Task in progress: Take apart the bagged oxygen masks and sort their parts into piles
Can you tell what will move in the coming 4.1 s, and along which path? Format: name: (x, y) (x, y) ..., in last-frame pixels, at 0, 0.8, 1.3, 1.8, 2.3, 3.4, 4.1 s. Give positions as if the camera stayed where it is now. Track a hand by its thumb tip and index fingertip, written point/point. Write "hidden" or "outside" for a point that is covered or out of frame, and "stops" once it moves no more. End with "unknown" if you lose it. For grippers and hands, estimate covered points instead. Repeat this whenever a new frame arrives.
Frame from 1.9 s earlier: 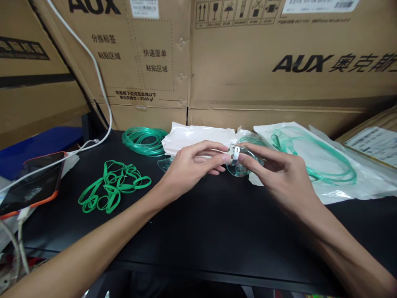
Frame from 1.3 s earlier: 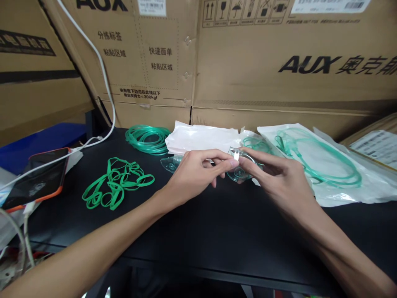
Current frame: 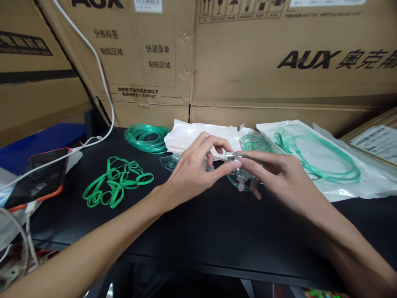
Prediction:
clear green oxygen mask: (239, 170) (235, 166) (234, 167) (234, 167) (229, 172) (225, 165) (211, 165)
metal nose clip: (229, 156) (223, 158) (220, 158) (211, 173) (163, 207) (150, 206) (150, 206)
left hand: (239, 164)/(234, 154) (231, 167)/(232, 155) (231, 166)/(234, 152) (212, 188)/(210, 183) (166, 219)/(173, 201) (204, 161)/(207, 154) (196, 161)/(204, 153)
right hand: (235, 161)/(226, 159) (232, 169)/(234, 160) (231, 165)/(233, 162) (231, 168)/(231, 164) (229, 175)/(226, 165) (231, 164)/(233, 156) (214, 168)/(209, 155)

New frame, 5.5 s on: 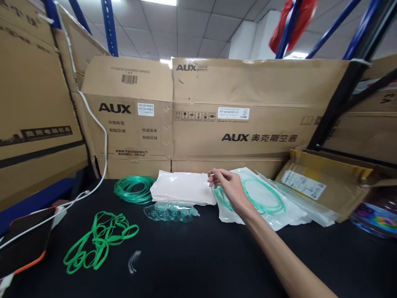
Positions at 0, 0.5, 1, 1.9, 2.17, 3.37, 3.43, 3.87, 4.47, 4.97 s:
white and clear packaging bag: (264, 199) (262, 197) (259, 199) (256, 187) (245, 196) (188, 189) (188, 188) (182, 190) stops
coiled green oxygen tubing: (262, 196) (260, 197) (257, 195) (258, 186) (247, 194) (271, 207) (273, 208) (247, 253) (221, 261) (217, 259)
clear green oxygen mask: hidden hidden (240, 186) (238, 174) (223, 190) (230, 231) (231, 234) (212, 291) outside outside
green elastic strap: hidden hidden hidden hidden hidden hidden (229, 264) outside outside outside
right hand: (213, 169)/(208, 176) (273, 195)/(270, 205) (294, 219)/(294, 215) (275, 200)/(274, 199) (268, 198)/(268, 203) unknown

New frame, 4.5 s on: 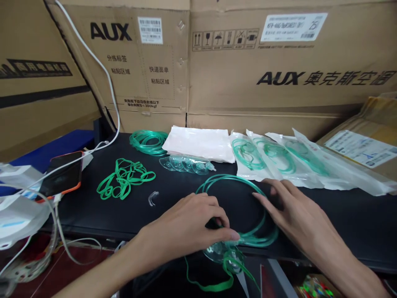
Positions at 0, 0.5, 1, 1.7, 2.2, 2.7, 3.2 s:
clear green oxygen mask: (222, 251) (217, 246) (222, 227) (215, 228) (206, 225) (180, 177) hidden
green elastic strap: (214, 279) (213, 276) (216, 265) (213, 266) (208, 265) (187, 227) (184, 213)
left hand: (242, 237)/(230, 234) (240, 229)/(229, 235) (228, 218)/(228, 231) (224, 217)/(223, 231) (209, 221)/(205, 223) (189, 171)/(184, 177) (209, 190)/(205, 177)
right hand: (256, 195)/(258, 187) (233, 236)/(236, 239) (230, 225)/(230, 227) (232, 219)/(226, 222) (231, 214)/(234, 232) (232, 225)/(219, 209) (256, 256)/(244, 225)

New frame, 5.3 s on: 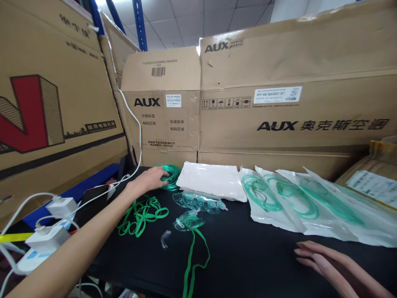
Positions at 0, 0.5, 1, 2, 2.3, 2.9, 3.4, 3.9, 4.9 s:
clear green oxygen mask: (189, 221) (189, 221) (189, 221) (222, 227) (221, 225) (222, 223) (233, 210) (227, 225) (231, 220)
green elastic strap: (195, 258) (195, 258) (195, 258) (205, 251) (212, 238) (212, 237) (214, 222) (198, 222) (199, 227)
left hand: (168, 181)/(168, 175) (175, 181)/(172, 177) (174, 180)/(174, 177) (214, 213)/(221, 204) (211, 221)/(212, 216) (214, 226)/(212, 224) (207, 232)/(203, 241) (213, 226)/(210, 231) (206, 240)/(206, 225)

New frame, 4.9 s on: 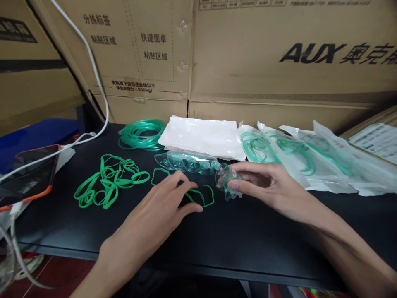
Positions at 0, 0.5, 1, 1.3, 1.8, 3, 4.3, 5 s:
clear green oxygen mask: (228, 181) (235, 174) (235, 176) (222, 183) (223, 189) (225, 200) (230, 211) (234, 207)
green elastic strap: (189, 190) (204, 170) (124, 177) (116, 176) (116, 176) hidden hidden hidden
metal nose clip: hidden hidden hidden (223, 180) (218, 187) (220, 196) (224, 202) (222, 209)
left hand: (198, 204)/(199, 188) (205, 174)/(210, 175) (123, 169)/(124, 160) (191, 177)/(192, 187) (217, 189)/(227, 193) (213, 191)/(209, 188) (222, 206)/(231, 191) (221, 215)/(232, 197)
right hand: (226, 186)/(220, 179) (237, 176)/(229, 175) (234, 178)/(229, 177) (217, 189)/(208, 176) (223, 191)/(213, 174) (222, 197)/(215, 186) (225, 193)/(210, 189) (233, 212)/(228, 195)

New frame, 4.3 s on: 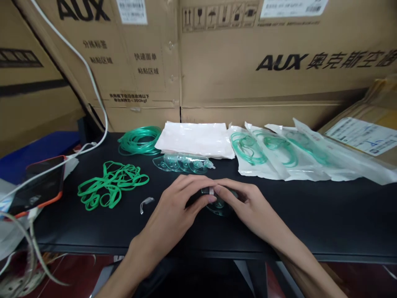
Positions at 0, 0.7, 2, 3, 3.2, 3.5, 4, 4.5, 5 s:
clear green oxygen mask: (220, 201) (225, 199) (220, 197) (209, 163) (208, 163) (207, 163) (206, 164) (211, 162) (211, 162)
metal nose clip: (212, 192) (210, 198) (145, 205) (148, 203) stops
bagged oxygen mask with green tubing: (344, 154) (344, 154) (344, 154) (344, 154) (344, 154) (344, 154) (344, 154) (344, 154) (343, 142)
left hand: (211, 196)/(219, 184) (212, 204)/(220, 189) (153, 214)/(160, 193) (191, 166)/(195, 156) (190, 166)/(195, 156) (191, 166)/(195, 155) (192, 165)/(195, 156) (192, 163)/(197, 154) (190, 156)/(194, 152)
right hand: (213, 185)/(202, 184) (221, 201)/(217, 188) (223, 200)/(219, 184) (211, 166)/(205, 153) (210, 167)/(202, 151) (208, 169)/(197, 152) (207, 166)/(199, 157) (276, 125)/(268, 123) (341, 132)/(349, 130)

